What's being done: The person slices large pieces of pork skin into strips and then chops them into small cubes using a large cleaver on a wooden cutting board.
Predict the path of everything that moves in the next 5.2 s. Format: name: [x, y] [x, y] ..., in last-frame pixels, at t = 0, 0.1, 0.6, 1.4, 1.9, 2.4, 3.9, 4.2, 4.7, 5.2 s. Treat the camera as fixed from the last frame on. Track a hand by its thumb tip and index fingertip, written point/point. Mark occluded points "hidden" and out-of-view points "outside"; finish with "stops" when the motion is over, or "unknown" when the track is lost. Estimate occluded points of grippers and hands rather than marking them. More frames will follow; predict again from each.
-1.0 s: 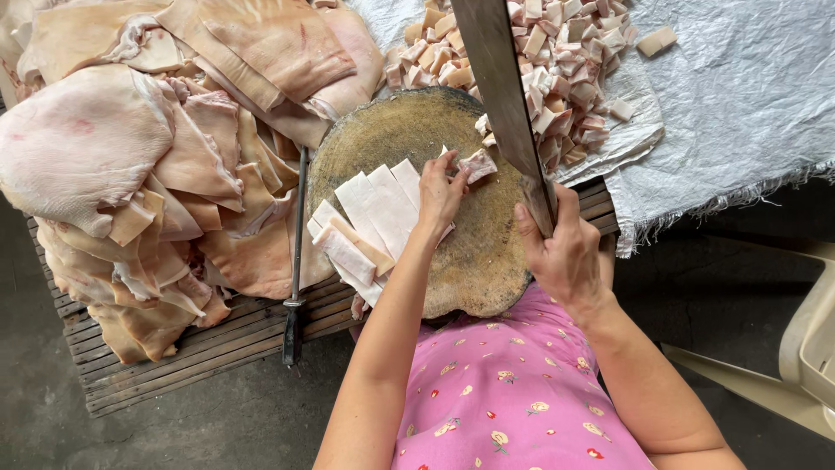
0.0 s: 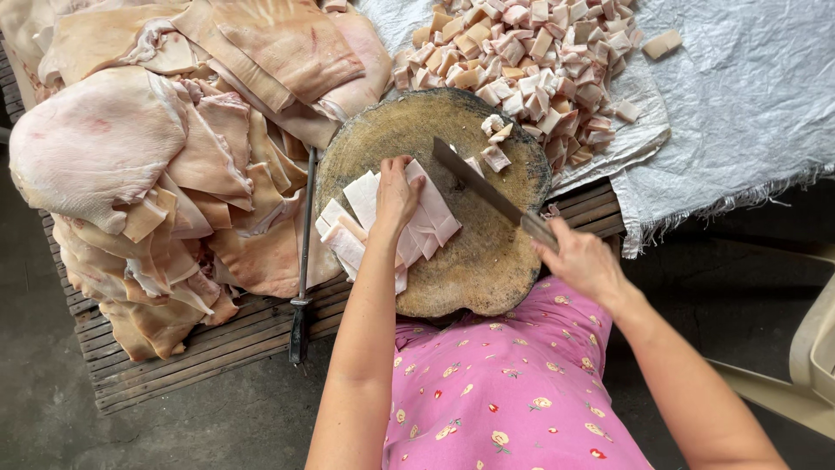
large cleaver: [489, 193] [507, 158] [542, 152] [518, 97] [504, 95] [494, 123] [491, 215] [540, 151] [543, 165] [498, 126]
pork skin strip: [433, 206] [437, 209] [445, 200] [466, 167] [458, 167] [461, 169] hidden hidden hidden hidden
pork skin strip: [417, 227] [417, 227] [417, 227] [417, 227] [417, 227] [417, 227] [404, 226] [416, 227] hidden [434, 204]
bunch of pork skin cubes: [493, 146] [497, 128] hidden hidden hidden hidden hidden hidden hidden hidden
bunch of pork skin cubes: hidden hidden hidden hidden hidden hidden [482, 152] [504, 107] hidden hidden
left hand: [421, 179]/[406, 157] [423, 181]/[409, 165] [447, 192]/[446, 178] [435, 180]/[428, 175] [434, 178]/[428, 174] [443, 175]/[439, 170] [404, 174]/[386, 152] [407, 183]/[390, 168] [423, 183]/[418, 171] [422, 190]/[414, 179]
right hand: [537, 241]/[551, 231] [552, 209]/[568, 201] [559, 223]/[579, 214] [529, 212]/[547, 199] [526, 197]/[541, 187] [522, 209]/[537, 201] [538, 262]/[552, 245] [577, 200]/[597, 190] [553, 238]/[570, 235] [530, 232]/[549, 214]

